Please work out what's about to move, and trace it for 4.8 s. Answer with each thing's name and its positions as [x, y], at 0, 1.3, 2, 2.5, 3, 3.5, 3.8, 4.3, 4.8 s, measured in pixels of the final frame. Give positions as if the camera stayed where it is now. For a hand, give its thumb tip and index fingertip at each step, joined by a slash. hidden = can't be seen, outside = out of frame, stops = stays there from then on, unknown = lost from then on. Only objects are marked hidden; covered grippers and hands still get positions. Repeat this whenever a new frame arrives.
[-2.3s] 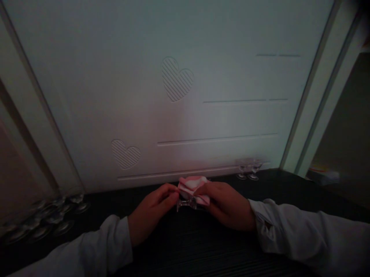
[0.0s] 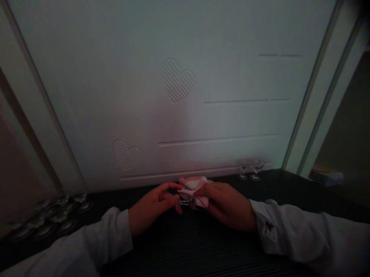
left hand: [184, 197]/[183, 191] [181, 192]/[183, 197] [185, 203]/[185, 201] [183, 212]/[184, 199] [182, 194]/[183, 205] [185, 212]/[185, 206] [183, 216]/[185, 202] [184, 207]/[185, 196] [186, 202]/[182, 199]

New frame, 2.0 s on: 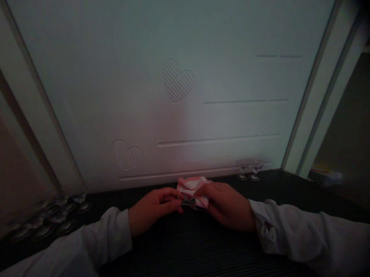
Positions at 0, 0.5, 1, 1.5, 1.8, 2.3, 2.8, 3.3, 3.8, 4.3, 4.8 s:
left hand: [185, 203]/[185, 201] [183, 212]/[184, 199] [182, 194]/[183, 206] [185, 212]/[185, 206] [183, 216]/[185, 203] [184, 208]/[185, 197] [185, 202]/[182, 199] [183, 213]/[182, 197] [181, 195]/[180, 214] [185, 204]/[185, 202] [181, 213]/[185, 198]

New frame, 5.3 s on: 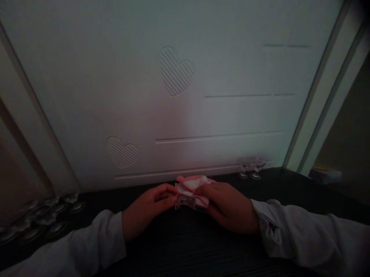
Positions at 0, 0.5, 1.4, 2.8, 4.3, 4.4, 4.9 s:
left hand: [181, 198]/[181, 197] [182, 203]/[182, 199] [181, 209]/[183, 200] [181, 217]/[183, 206] [180, 217]/[182, 206] [180, 217]/[182, 204] [182, 198]/[177, 203]
right hand: [199, 202]/[194, 201] [202, 204]/[195, 203] [200, 207]/[197, 207] [199, 206]/[193, 206] [201, 207]/[183, 204] [200, 207]/[182, 204] [201, 203]/[182, 195]

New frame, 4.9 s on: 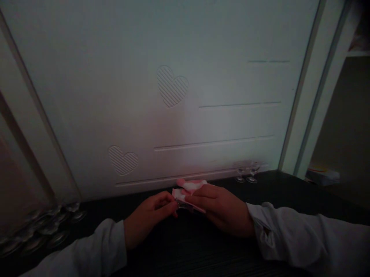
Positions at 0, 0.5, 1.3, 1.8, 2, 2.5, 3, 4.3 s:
left hand: [180, 203]/[176, 209] [183, 216]/[183, 214] [180, 222]/[180, 207] [178, 197]/[176, 207] [179, 199]/[178, 215] [180, 202]/[180, 215] [180, 201]/[180, 222] [182, 222]/[182, 211]
right hand: [199, 208]/[181, 200] [202, 212]/[186, 210] [197, 215]/[189, 207] [200, 211]/[186, 204] [198, 211]/[184, 203] [202, 208]/[197, 211] [201, 211]/[195, 217] [207, 211]/[190, 209]

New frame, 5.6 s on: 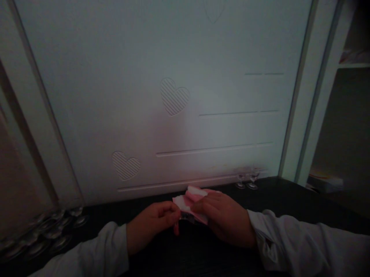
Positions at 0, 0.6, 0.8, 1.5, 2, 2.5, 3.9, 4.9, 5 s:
left hand: [185, 213]/[180, 223] [181, 228]/[183, 214] [180, 229]/[183, 214] [181, 215]/[183, 202] [186, 207]/[183, 213] [189, 217]/[186, 215] [180, 201]/[180, 223] [187, 229]/[181, 225] [186, 234]/[182, 226]
right hand: [203, 216]/[190, 213] [204, 219]/[193, 213] [205, 219]/[193, 214] [201, 213]/[188, 204] [202, 218]/[188, 207] [204, 219]/[192, 213] [202, 217]/[189, 209] [206, 225]/[193, 220] [205, 225]/[192, 221]

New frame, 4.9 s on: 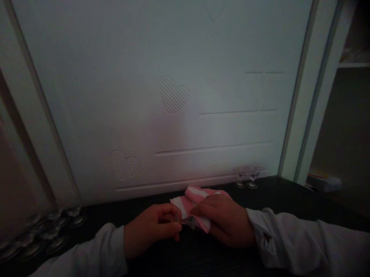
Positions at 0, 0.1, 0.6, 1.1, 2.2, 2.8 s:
left hand: [186, 229]/[180, 225] [185, 234]/[181, 226] [185, 240]/[182, 223] [183, 204]/[180, 219] [186, 221]/[183, 215] [183, 228]/[185, 211]

